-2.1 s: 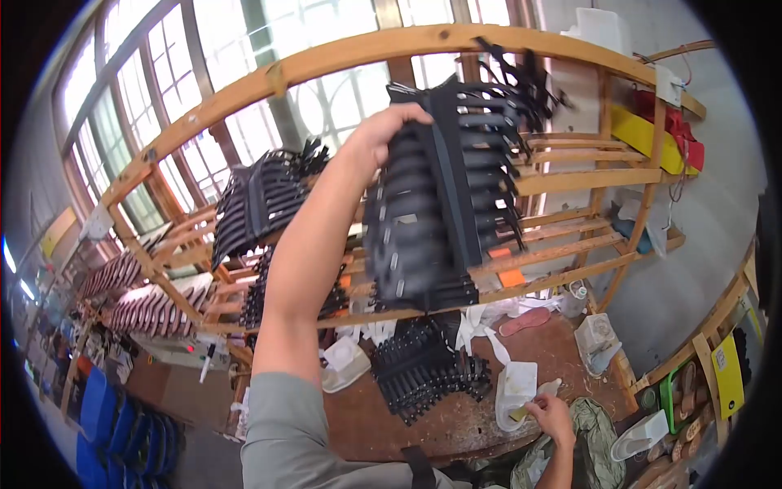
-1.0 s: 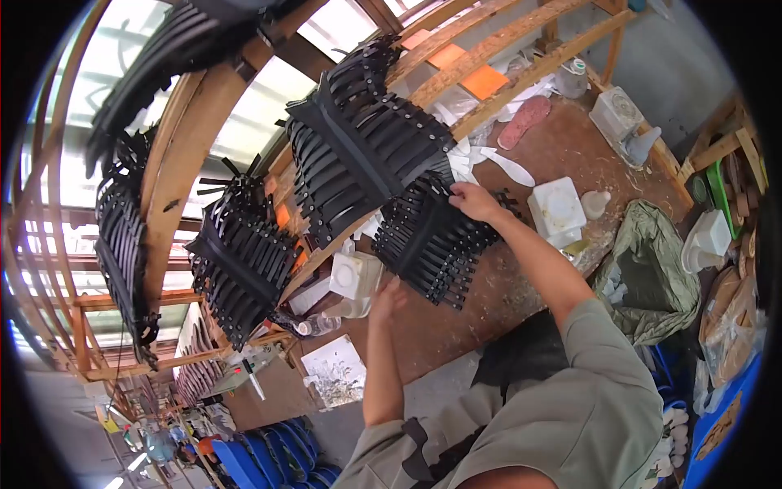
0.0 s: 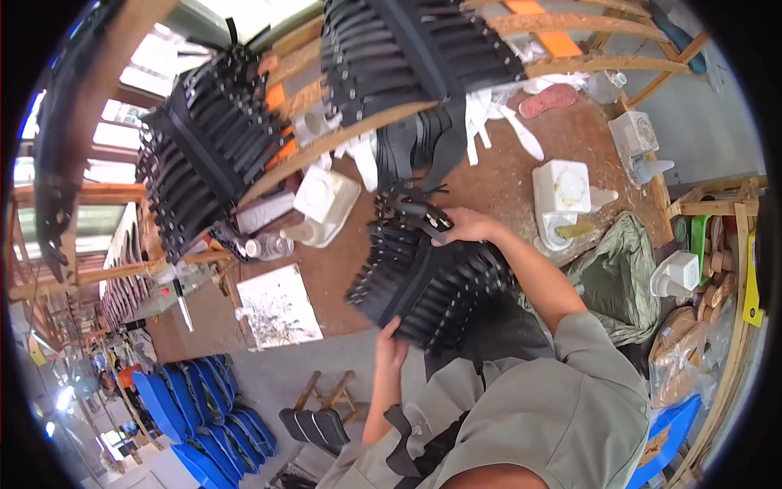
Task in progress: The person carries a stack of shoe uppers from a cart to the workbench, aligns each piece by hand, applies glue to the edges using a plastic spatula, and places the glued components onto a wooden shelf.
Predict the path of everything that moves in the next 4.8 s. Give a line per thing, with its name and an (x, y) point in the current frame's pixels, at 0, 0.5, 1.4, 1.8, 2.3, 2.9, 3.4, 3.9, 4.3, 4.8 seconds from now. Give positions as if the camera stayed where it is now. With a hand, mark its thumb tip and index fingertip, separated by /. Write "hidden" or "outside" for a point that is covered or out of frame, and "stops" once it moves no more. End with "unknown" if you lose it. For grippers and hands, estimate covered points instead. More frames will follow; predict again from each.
stack of black strappy shoe uppers: (425, 279) (443, 283) (440, 294) (433, 297) (436, 295) (434, 293) (441, 308) (466, 300) (463, 298) (457, 297)
left hand: (397, 319)/(399, 305) (434, 250)/(421, 236) (435, 290)/(428, 286) (426, 289)/(421, 284) (424, 291)/(417, 288) (415, 289)/(406, 289) (421, 305)/(412, 305) (452, 299)/(444, 301) (450, 293)/(442, 294) (447, 288)/(437, 288)
right hand: (438, 244)/(438, 228) (467, 259)/(474, 243) (460, 270)/(462, 261) (444, 278)/(446, 274) (444, 265)/(442, 255) (451, 263)/(451, 255) (457, 277)/(459, 275) (471, 280)/(473, 281) (467, 278)/(469, 279) (464, 270)/(472, 272)

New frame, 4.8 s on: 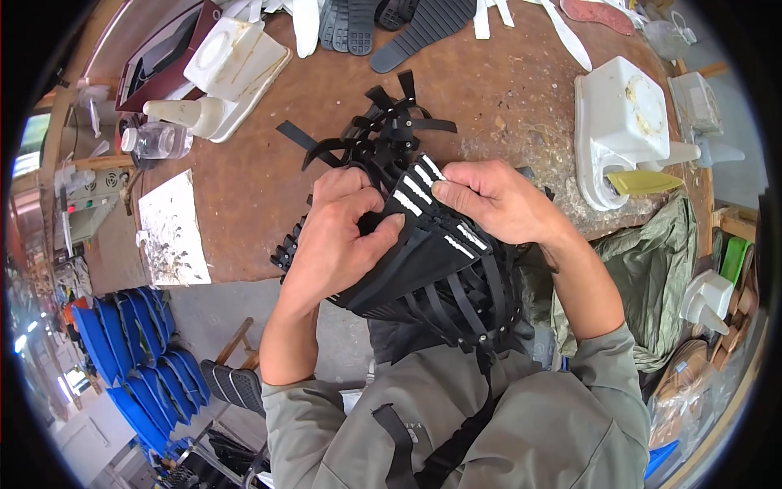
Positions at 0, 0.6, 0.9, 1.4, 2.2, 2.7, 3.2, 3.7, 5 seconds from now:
stack of black strappy shoe uppers: (415, 251) (442, 359) (492, 446) (520, 435) (523, 425) (504, 417) (506, 412) (521, 414) (517, 417)
left hand: (395, 223)/(370, 219) (429, 340)/(401, 190) (457, 460)/(458, 370) (503, 436)/(511, 406) (469, 423)/(494, 382) (471, 400)/(478, 367) (470, 403)/(477, 354) (494, 395)/(410, 281) (468, 409)/(484, 357)
right hand: (439, 189)/(455, 202) (452, 328)/(438, 287) (523, 438)/(505, 410) (626, 425)/(626, 354) (601, 373)/(598, 372) (585, 380)/(580, 368) (564, 394)/(567, 367) (552, 388)/(561, 370) (605, 384)/(601, 362)

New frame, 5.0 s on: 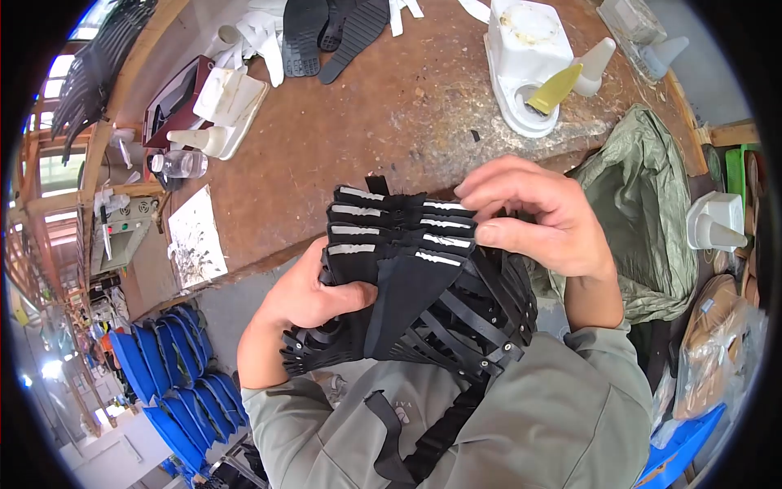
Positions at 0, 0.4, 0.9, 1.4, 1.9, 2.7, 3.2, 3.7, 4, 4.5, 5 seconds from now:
stack of black strappy shoe uppers: (409, 291) (411, 287) (432, 275) (429, 254) (413, 257) (420, 307) (426, 312) (411, 310) (416, 323) (404, 309) (407, 314)
yellow plastic glue spatula: (553, 89) (553, 89) (555, 87) (562, 96) (578, 124) (497, 116) (493, 111) (536, 277) (466, 119) (521, 236) (523, 186)
left hand: (372, 294)/(386, 248) (365, 279)/(377, 233) (395, 272)/(417, 243) (395, 251)/(415, 227) (394, 245)/(415, 228) (397, 294)/(415, 276) (400, 309)/(418, 288) (396, 298)/(408, 278) (386, 320)/(406, 293) (372, 310)/(391, 276) (369, 316)/(402, 272)
right hand: (483, 232)/(470, 210) (478, 245)/(458, 209) (566, 78)/(579, 75) (564, 106)/(562, 90) (585, 128)/(578, 115) (502, 113)/(487, 88) (493, 108)/(480, 87) (516, 295)/(503, 274) (471, 141)/(444, 116) (522, 280)/(508, 243) (499, 213)/(494, 196)

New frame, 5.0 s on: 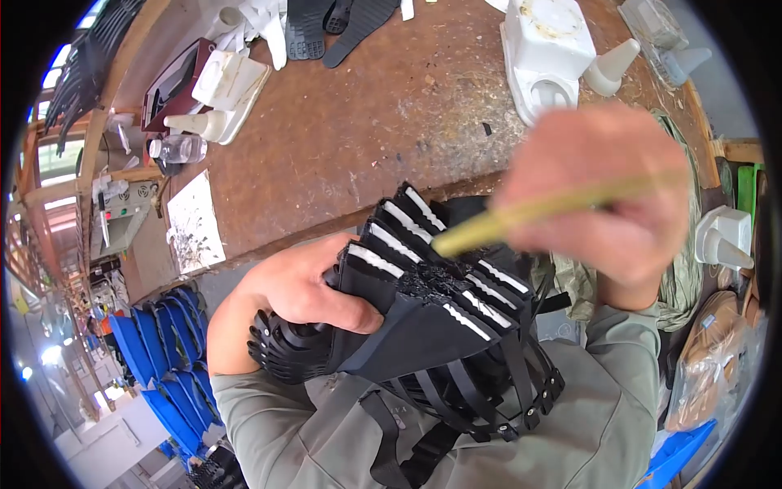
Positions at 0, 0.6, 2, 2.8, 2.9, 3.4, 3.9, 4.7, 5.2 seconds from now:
stack of black strappy shoe uppers: (409, 324) (414, 291) (428, 264) (432, 316) (435, 327) (430, 329) (420, 321) (405, 306) (422, 316)
yellow plastic glue spatula: (550, 205) (567, 232) (534, 155) (574, 191) (573, 170) (557, 166) (504, 219) (633, 292) (633, 288)
left hand: (369, 326)/(406, 278) (374, 294)/(396, 257) (388, 267)/(415, 220) (364, 330)/(408, 262) (367, 341)/(419, 275) (380, 331)/(408, 285) (384, 323)/(404, 277) (354, 321)/(382, 257) (350, 336)/(380, 266)
right hand: (523, 239)/(518, 217) (570, 270)/(550, 241) (519, 196)/(503, 171) (549, 242)/(534, 220) (535, 214)/(516, 188) (527, 214)/(526, 184) (473, 286)/(458, 252) (620, 317)/(607, 296) (636, 314)/(622, 281)

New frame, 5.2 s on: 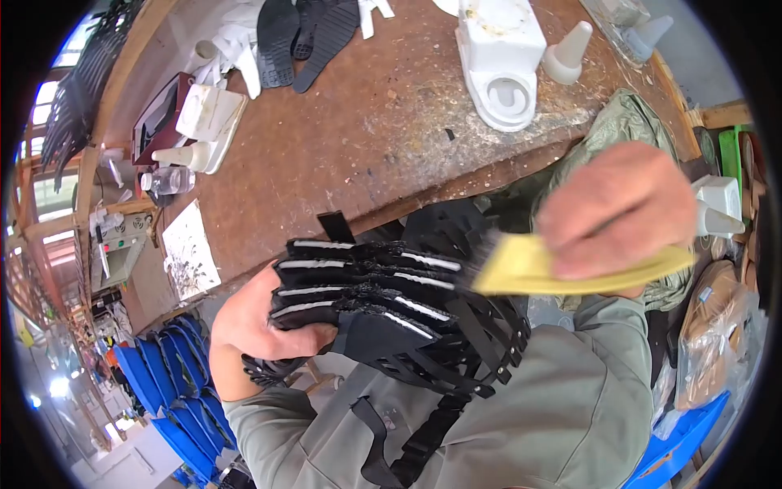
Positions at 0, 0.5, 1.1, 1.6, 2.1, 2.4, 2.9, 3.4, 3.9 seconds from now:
stack of black strappy shoe uppers: (385, 315) (395, 339) (399, 332) (387, 325) (400, 326) (412, 368) (412, 383) (272, 323) hidden
yellow plastic glue spatula: (577, 265) (429, 117) (398, 59) (574, 245) (613, 298) (670, 304) (538, 95) (532, 77) hidden
left hand: (322, 338)/(341, 272) (331, 353)/(383, 269) (334, 348)/(383, 281) (327, 339)/(355, 274) (354, 344)/(366, 281) (385, 378)/(391, 323) (371, 396)/(382, 339) (224, 333)/(225, 268) unknown
right hand: (583, 292)/(563, 260) (380, 178)/(362, 154) (380, 140)/(362, 128) (597, 276)/(539, 259) (626, 330)/(594, 302) (689, 305)/(668, 288) (521, 124)/(498, 96) (538, 97)/(560, 75) outside

